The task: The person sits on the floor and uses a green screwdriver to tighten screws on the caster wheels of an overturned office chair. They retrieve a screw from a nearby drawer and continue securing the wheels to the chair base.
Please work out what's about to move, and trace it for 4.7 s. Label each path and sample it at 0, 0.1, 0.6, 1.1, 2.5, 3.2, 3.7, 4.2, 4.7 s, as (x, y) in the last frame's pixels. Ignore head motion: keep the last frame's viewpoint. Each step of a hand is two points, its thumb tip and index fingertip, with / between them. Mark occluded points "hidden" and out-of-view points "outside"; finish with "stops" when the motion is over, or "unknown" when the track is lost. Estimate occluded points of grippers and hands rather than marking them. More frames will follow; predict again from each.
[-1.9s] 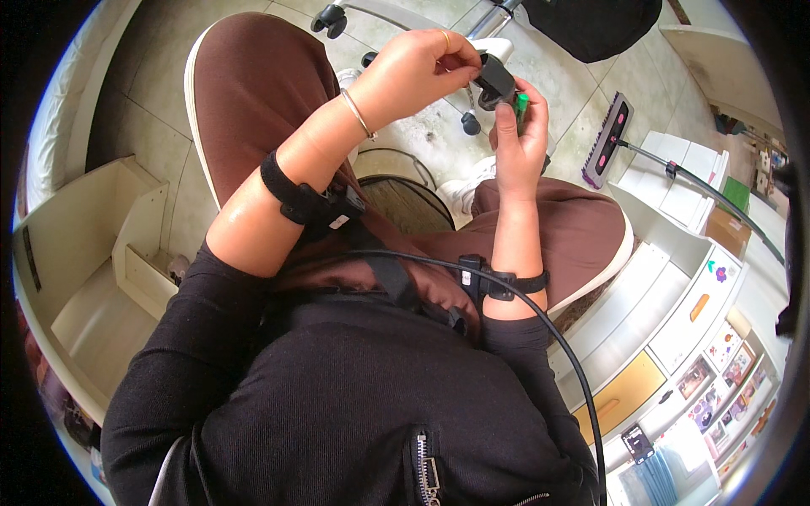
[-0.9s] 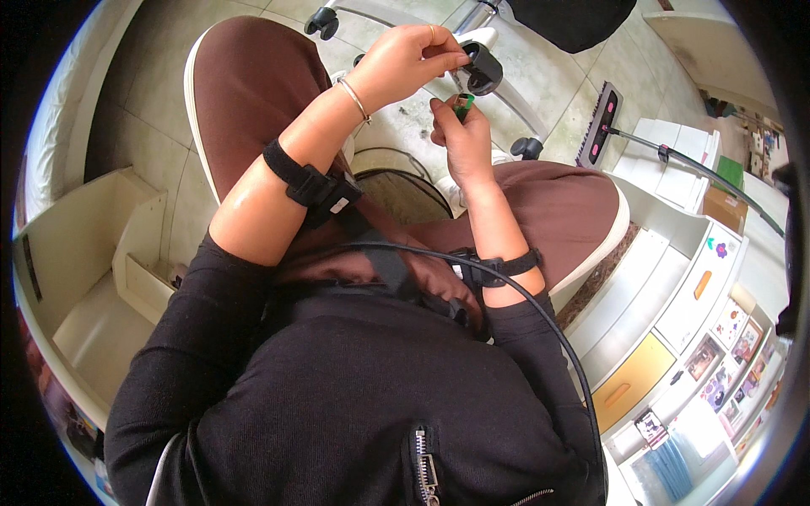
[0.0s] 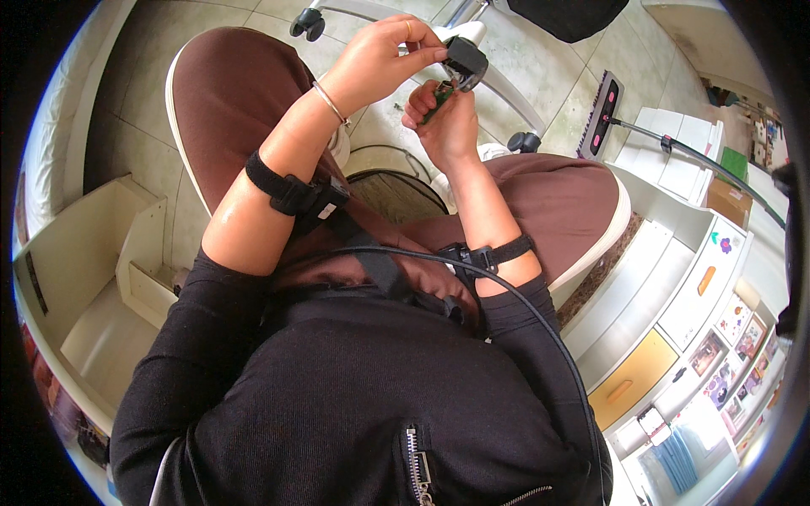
green lighter: (438, 99) (440, 97) (446, 97) (455, 106) (485, 86) (485, 96) (495, 85) (493, 94) (492, 94)
left hand: (440, 53)/(434, 47) (439, 55)/(432, 48) (441, 54)/(433, 46) (439, 58)/(430, 54) (450, 73)/(449, 83) (442, 75)/(441, 60) (452, 80)/(439, 64) (460, 76)/(456, 82) (451, 73)/(447, 78)
right hand: (452, 80)/(437, 105) (452, 80)/(439, 103) (459, 80)/(443, 102) (487, 80)/(451, 110) (472, 85)/(485, 57) (456, 83)/(481, 55) (481, 81)/(476, 79) (462, 88)/(485, 67) (466, 89)/(485, 67)

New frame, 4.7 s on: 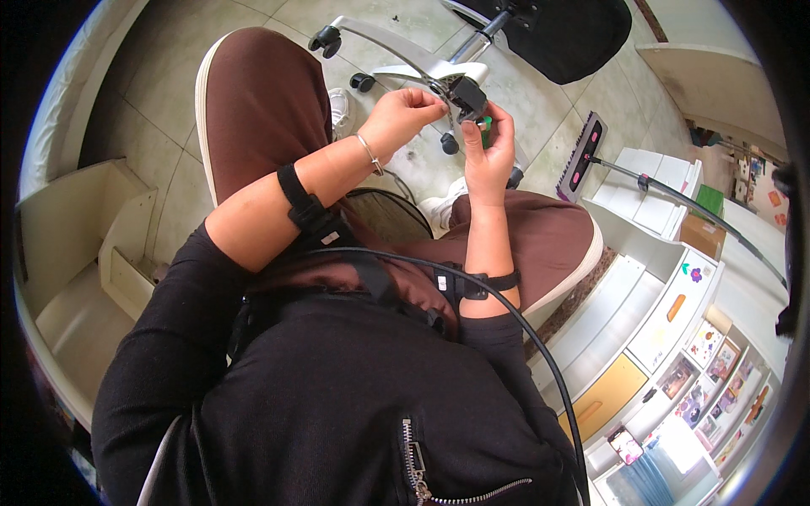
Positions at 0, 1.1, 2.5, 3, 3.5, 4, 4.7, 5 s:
green lighter: (486, 129) (487, 131) (489, 129) (492, 128) (493, 126) (491, 122) (491, 133) (444, 140)
left hand: (451, 107)/(447, 110) (451, 98)/(451, 92) (449, 93)/(446, 90) (456, 97)/(456, 91) (456, 97)/(458, 87) (451, 98)/(454, 86) (457, 105)/(453, 96) (442, 107)/(444, 93)
right hand: (465, 123)/(483, 104) (464, 121)/(482, 105) (467, 122)/(488, 103) (472, 122)/(486, 106) (472, 122)/(485, 107) (473, 120)/(487, 105) (460, 126)/(487, 115) (427, 140)/(432, 139)

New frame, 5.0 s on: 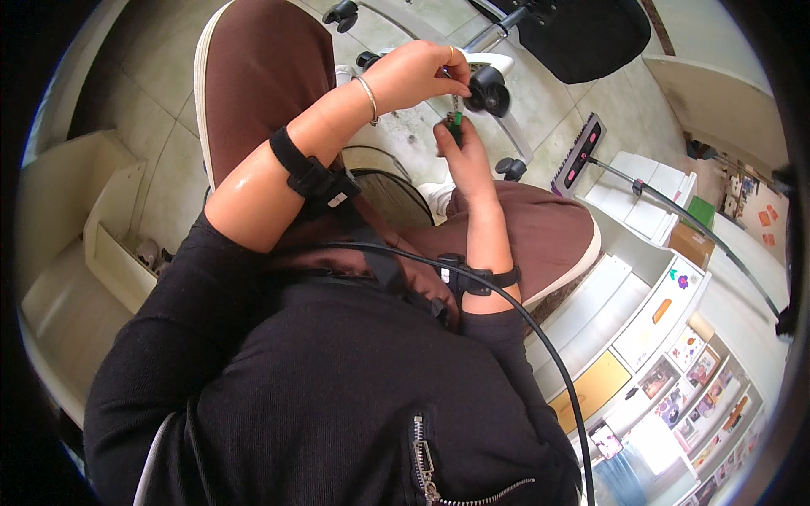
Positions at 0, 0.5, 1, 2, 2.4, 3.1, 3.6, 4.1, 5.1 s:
green lighter: (456, 126) (490, 122) (474, 127) (472, 112) (469, 113) (513, 131) (504, 131) (496, 120) (492, 116)
black office chair caster wheel: (489, 91) (483, 86) (477, 81) (475, 82) (477, 83) (475, 86) (476, 90) (478, 91) (468, 82)
left hand: (459, 93)/(462, 80) (460, 89)/(474, 68) (452, 94)/(465, 68) (447, 97)/(467, 68) (445, 95)/(472, 66) (450, 109)/(474, 64) (456, 115)/(471, 84) (462, 120)/(466, 99) (459, 107)/(469, 63)
right hand: (439, 125)/(443, 124) (487, 120)/(467, 132) (491, 111)/(467, 140) (491, 104)/(459, 125) (487, 102)/(459, 127) (499, 114)/(488, 121) (482, 112)/(493, 105) (492, 106)/(499, 101) (471, 104)/(483, 105)

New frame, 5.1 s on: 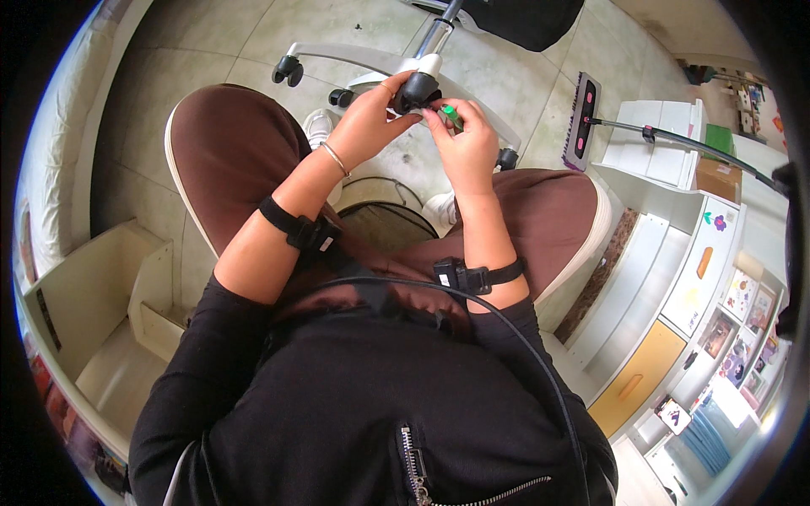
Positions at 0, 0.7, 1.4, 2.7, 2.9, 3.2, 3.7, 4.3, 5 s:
green lighter: (452, 118) (438, 107) (469, 109) (496, 129) (545, 143) (658, 303) (652, 419) (643, 388) (595, 278)
black office chair caster wheel: (416, 92) (418, 91) (421, 96) (418, 86) (396, 82) (388, 78) (380, 75) (375, 76) (383, 77)
left hand: (418, 120)/(413, 73) (417, 117)/(417, 69) (419, 107)/(434, 74) (407, 99)/(405, 90) (396, 90)/(398, 86) (384, 83)/(389, 79) (372, 80)/(373, 76) (363, 82)/(378, 73) (376, 85)/(385, 82)
right hand: (426, 114)/(439, 109) (430, 108)/(440, 102) (451, 105)/(460, 109) (477, 118)/(482, 120) (538, 131)/(539, 140) (659, 296)/(678, 291) (650, 426)/(664, 416) (657, 425)/(672, 416) (591, 280)/(591, 260)

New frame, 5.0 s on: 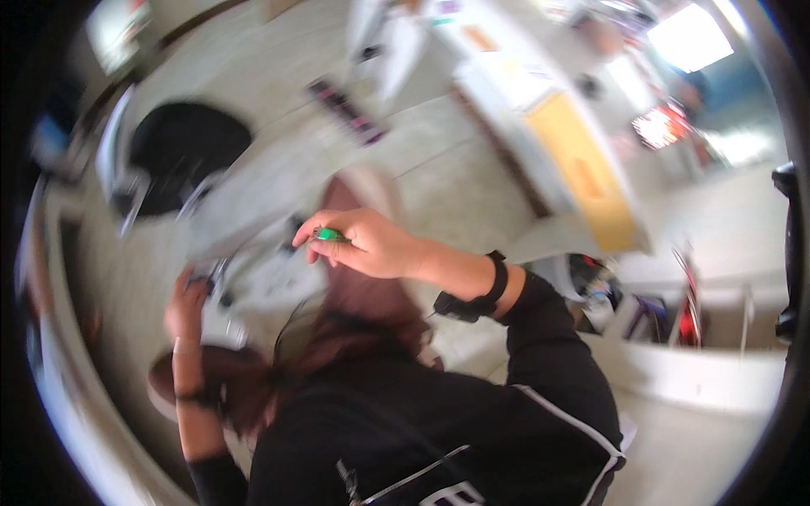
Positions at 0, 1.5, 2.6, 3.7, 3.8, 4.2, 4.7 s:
green lighter: (330, 235) (235, 278) (236, 277) (231, 270) (232, 274) (226, 267) (221, 273)
black office chair caster wheel: (200, 285) (219, 269) (215, 272) stops
left hand: (202, 292)/(204, 285) (228, 292)/(215, 273) (228, 290)/(205, 275) (233, 286)/(226, 276) stops
right hand: (324, 243)/(310, 235) (226, 265)/(244, 286) (226, 265)/(244, 284) (226, 278)/(213, 273) (226, 275)/(215, 273) (221, 269)/(210, 268) (221, 277)/(212, 274)

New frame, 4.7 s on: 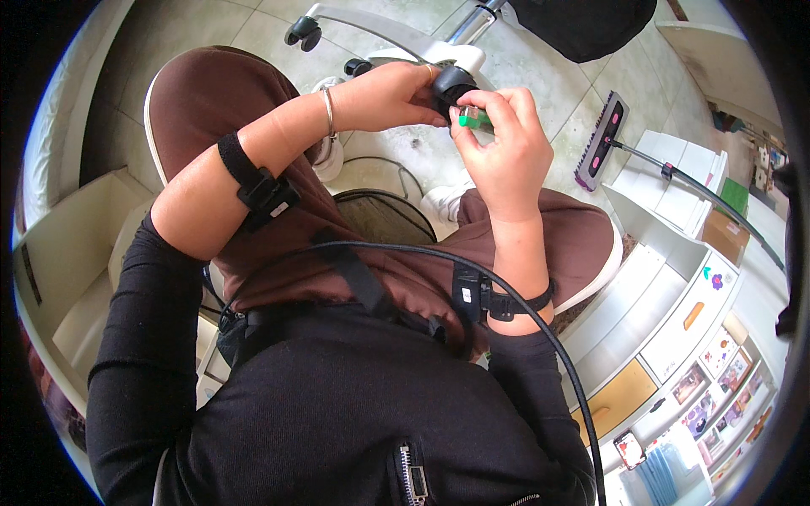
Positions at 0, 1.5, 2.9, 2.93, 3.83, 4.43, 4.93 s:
green lighter: (475, 120) (484, 138) (457, 120) (465, 118) (464, 113) (595, 195) (578, 399)
black office chair caster wheel: (453, 91) (459, 91) (434, 75) (434, 74) (440, 71) (434, 70) (425, 70)
left hand: (436, 122)/(437, 97) (438, 121)/(444, 88) (419, 89)/(440, 77) (421, 88)/(440, 80) (415, 73)/(413, 71) (420, 72)/(415, 69) (403, 84)/(422, 70)
right hand: (462, 115)/(470, 104) (471, 119)/(475, 106) (454, 106)/(468, 104) (460, 104)/(474, 103) (460, 106)/(466, 100) (609, 168)/(630, 159) (590, 400)/(594, 391)

